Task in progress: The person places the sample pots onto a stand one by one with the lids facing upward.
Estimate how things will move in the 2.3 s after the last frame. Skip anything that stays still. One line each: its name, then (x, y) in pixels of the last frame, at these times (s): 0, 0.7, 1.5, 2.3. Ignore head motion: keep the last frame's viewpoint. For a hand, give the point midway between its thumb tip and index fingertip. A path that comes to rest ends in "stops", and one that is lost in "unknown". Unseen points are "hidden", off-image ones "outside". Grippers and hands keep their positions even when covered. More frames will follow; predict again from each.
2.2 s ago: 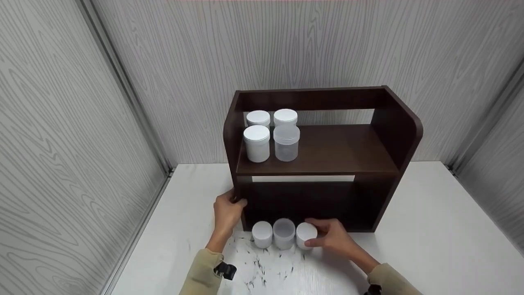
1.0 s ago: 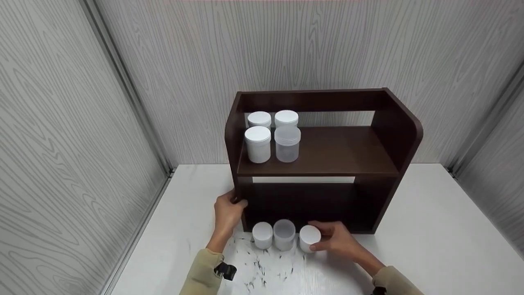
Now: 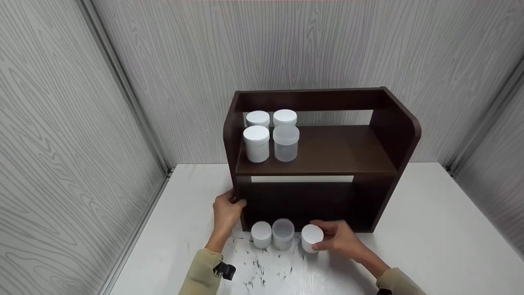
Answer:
small white lidded pot: (312, 238) (315, 238) (319, 234) (325, 212)
right hand: (308, 230) (311, 230) (315, 226) (320, 204)

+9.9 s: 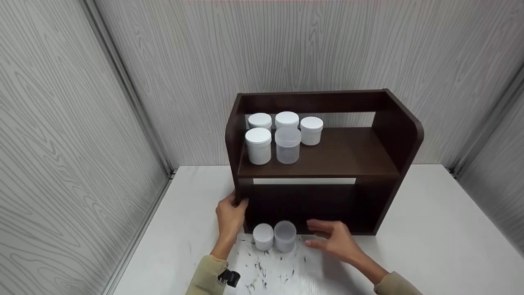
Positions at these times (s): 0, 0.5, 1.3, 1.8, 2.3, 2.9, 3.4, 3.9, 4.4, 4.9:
translucent plastic pot: (285, 236) (285, 236) (285, 236) (287, 237) (292, 239) (292, 239) (295, 242) (298, 244) (302, 241) (308, 239)
right hand: (303, 227) (289, 225) (283, 226) (286, 227) (288, 229) (290, 230) (292, 232) (295, 232) (299, 232) (304, 229)

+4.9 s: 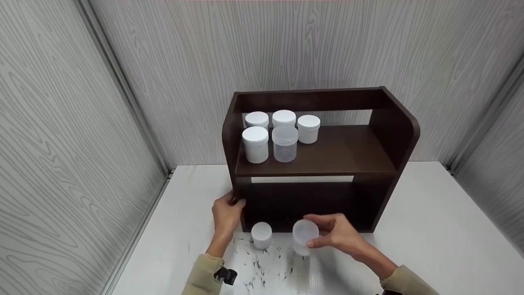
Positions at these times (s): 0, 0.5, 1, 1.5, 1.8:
translucent plastic pot: (305, 237) (312, 231) (319, 220) (322, 203) (323, 193)
right hand: (302, 227) (309, 221) (316, 210) (319, 192) (320, 181)

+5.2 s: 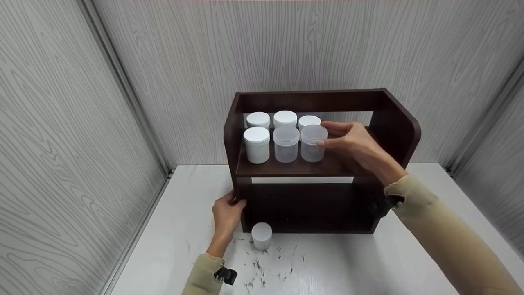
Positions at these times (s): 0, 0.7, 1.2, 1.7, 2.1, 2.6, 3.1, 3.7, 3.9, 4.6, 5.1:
right hand: (314, 129) (339, 155) (342, 201) (337, 221) (330, 228) (318, 237) (302, 236) (278, 231) (273, 229) (262, 226) (258, 226)

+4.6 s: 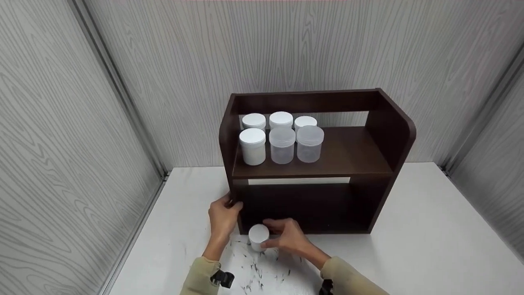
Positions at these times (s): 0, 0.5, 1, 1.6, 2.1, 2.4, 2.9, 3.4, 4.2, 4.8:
small white lidded pot: (259, 238) (259, 237) (262, 239) (264, 240) (265, 241) (265, 242) (268, 241) (274, 240) (284, 242) (293, 240)
right hand: (259, 228) (255, 228) (257, 231) (260, 232) (261, 234) (261, 234) (264, 233) (270, 233) (280, 233) (289, 230)

